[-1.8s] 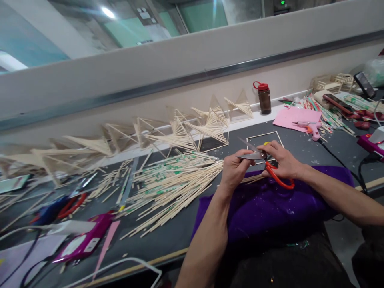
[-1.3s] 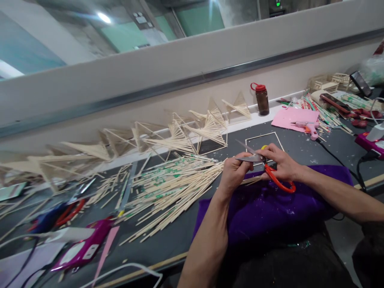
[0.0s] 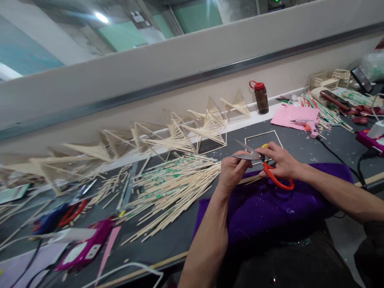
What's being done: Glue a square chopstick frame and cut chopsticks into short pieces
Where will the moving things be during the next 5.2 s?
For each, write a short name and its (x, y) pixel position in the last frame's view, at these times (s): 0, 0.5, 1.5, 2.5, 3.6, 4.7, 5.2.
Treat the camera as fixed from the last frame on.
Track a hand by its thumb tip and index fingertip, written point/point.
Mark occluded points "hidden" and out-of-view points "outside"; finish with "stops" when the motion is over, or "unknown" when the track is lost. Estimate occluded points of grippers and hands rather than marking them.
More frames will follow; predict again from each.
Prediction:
short wooden chopstick piece: hidden hidden (245, 163) (240, 160) stops
left hand: (250, 156)/(251, 162) (252, 155)/(248, 158) (253, 165)/(251, 168) (251, 156)/(248, 164) (246, 155)/(247, 160) stops
right hand: (259, 176)/(252, 154) (259, 174)/(253, 153) (263, 180)/(252, 158) (262, 174)/(256, 156) (262, 172)/(257, 155) stops

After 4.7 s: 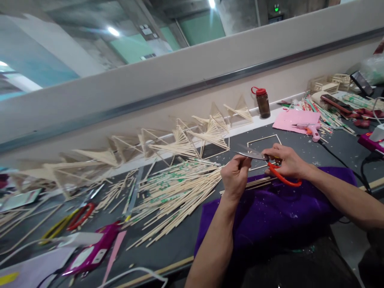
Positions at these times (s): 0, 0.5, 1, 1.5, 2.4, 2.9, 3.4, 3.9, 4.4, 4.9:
red and yellow handled scissors: (269, 162) (268, 163) (268, 167) (270, 160) (263, 165) (264, 163) (263, 163) (261, 163) (260, 163) (263, 164)
left hand: (249, 158)/(250, 162) (248, 160)/(249, 169) (248, 162)/(248, 173) (250, 153)/(254, 157) (243, 159)/(245, 158) (245, 158)/(247, 157) (245, 158)/(248, 157) (247, 160)/(250, 160) (245, 159)/(247, 159) (248, 162)/(250, 161)
right hand: (267, 172)/(261, 158) (266, 174)/(260, 159) (268, 174)/(259, 161) (266, 170)/(261, 157) (262, 176)/(257, 159) (263, 174)/(259, 158) (259, 177)/(257, 158) (257, 179)/(255, 156) (258, 177)/(255, 158) (261, 179)/(256, 157)

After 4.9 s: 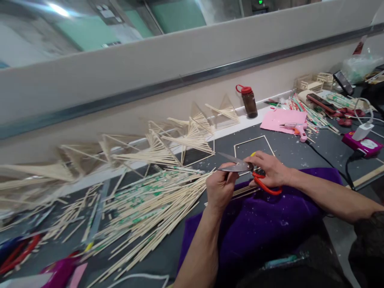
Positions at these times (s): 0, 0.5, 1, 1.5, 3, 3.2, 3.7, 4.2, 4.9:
red and yellow handled scissors: (252, 170) (252, 171) (253, 173) (253, 173) (257, 177) (257, 178) (255, 166) (256, 168) (258, 168)
left hand: (235, 170)/(238, 169) (239, 170)/(242, 171) (240, 171)/(244, 172) (241, 170)/(244, 172) (245, 182)/(240, 188) (245, 183)/(240, 188) (239, 168)/(239, 169) (240, 169)/(242, 175) (241, 168)/(241, 172)
right hand: (250, 187)/(244, 164) (250, 190)/(243, 164) (250, 193)/(243, 166) (251, 193)/(242, 166) (256, 200)/(243, 170) (258, 201)/(242, 172) (252, 185)/(246, 163) (254, 188)/(247, 166) (255, 184)/(248, 164)

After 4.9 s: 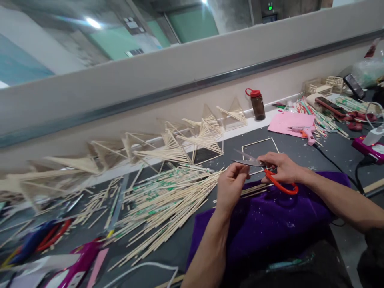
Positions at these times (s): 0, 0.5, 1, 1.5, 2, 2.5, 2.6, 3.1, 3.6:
short wooden chopstick piece: (241, 170) (240, 173) (237, 212) (240, 175) (240, 176) (241, 172) (240, 171) (239, 175) (242, 209)
left hand: (249, 167)/(249, 172) (249, 167)/(249, 176) (251, 172)/(250, 182) (251, 167)/(249, 170) (251, 169)/(251, 171) (251, 169)/(250, 169) (249, 169)/(249, 170) (250, 167)/(247, 178) (255, 172)/(251, 180)
right hand: (262, 184)/(256, 164) (263, 186)/(255, 166) (268, 188)/(258, 173) (263, 187)/(255, 165) (262, 190)/(254, 166) (260, 187)/(254, 164) (260, 187)/(254, 165) (262, 188)/(255, 167) (267, 187)/(256, 169)

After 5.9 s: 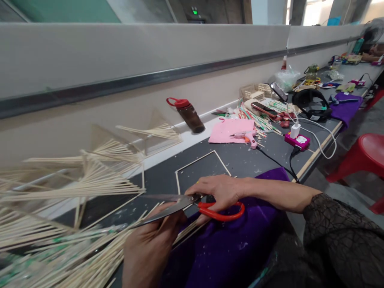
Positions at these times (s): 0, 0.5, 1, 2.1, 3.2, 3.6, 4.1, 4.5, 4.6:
right hand: (197, 228)/(185, 202) (195, 229)/(184, 203) (201, 225)/(186, 205) (203, 232)/(187, 204) (203, 221)/(189, 203) (202, 231)/(187, 203) (205, 225)/(188, 207) (205, 217)/(189, 204) (204, 219)/(188, 204)

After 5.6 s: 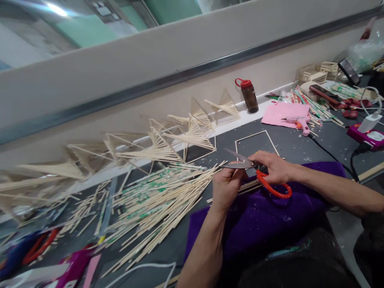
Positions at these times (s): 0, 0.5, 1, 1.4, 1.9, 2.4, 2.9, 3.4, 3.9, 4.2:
red and yellow handled scissors: (256, 168) (254, 167) (255, 169) (256, 168) (255, 167) (256, 167) (256, 165) (256, 166) (256, 165) (261, 153)
short wooden chopstick piece: hidden hidden hidden hidden hidden (235, 173) (234, 170) (233, 172) (233, 172) (248, 168)
left hand: (243, 166)/(246, 174) (245, 164)/(244, 167) (243, 166)/(246, 176) (242, 166)/(245, 175) (243, 164)/(243, 172) (243, 166)/(245, 176) (245, 164)/(243, 169) (242, 167)/(244, 179) (242, 165)/(244, 175) (237, 162)/(241, 165)
right hand: (257, 179)/(247, 167) (255, 184)/(246, 164) (255, 189)/(247, 166) (256, 179)/(247, 166) (254, 184)/(248, 163) (257, 183)/(247, 165) (256, 175)/(249, 163) (256, 185)/(248, 164) (258, 173)/(250, 164) (258, 160)/(254, 152)

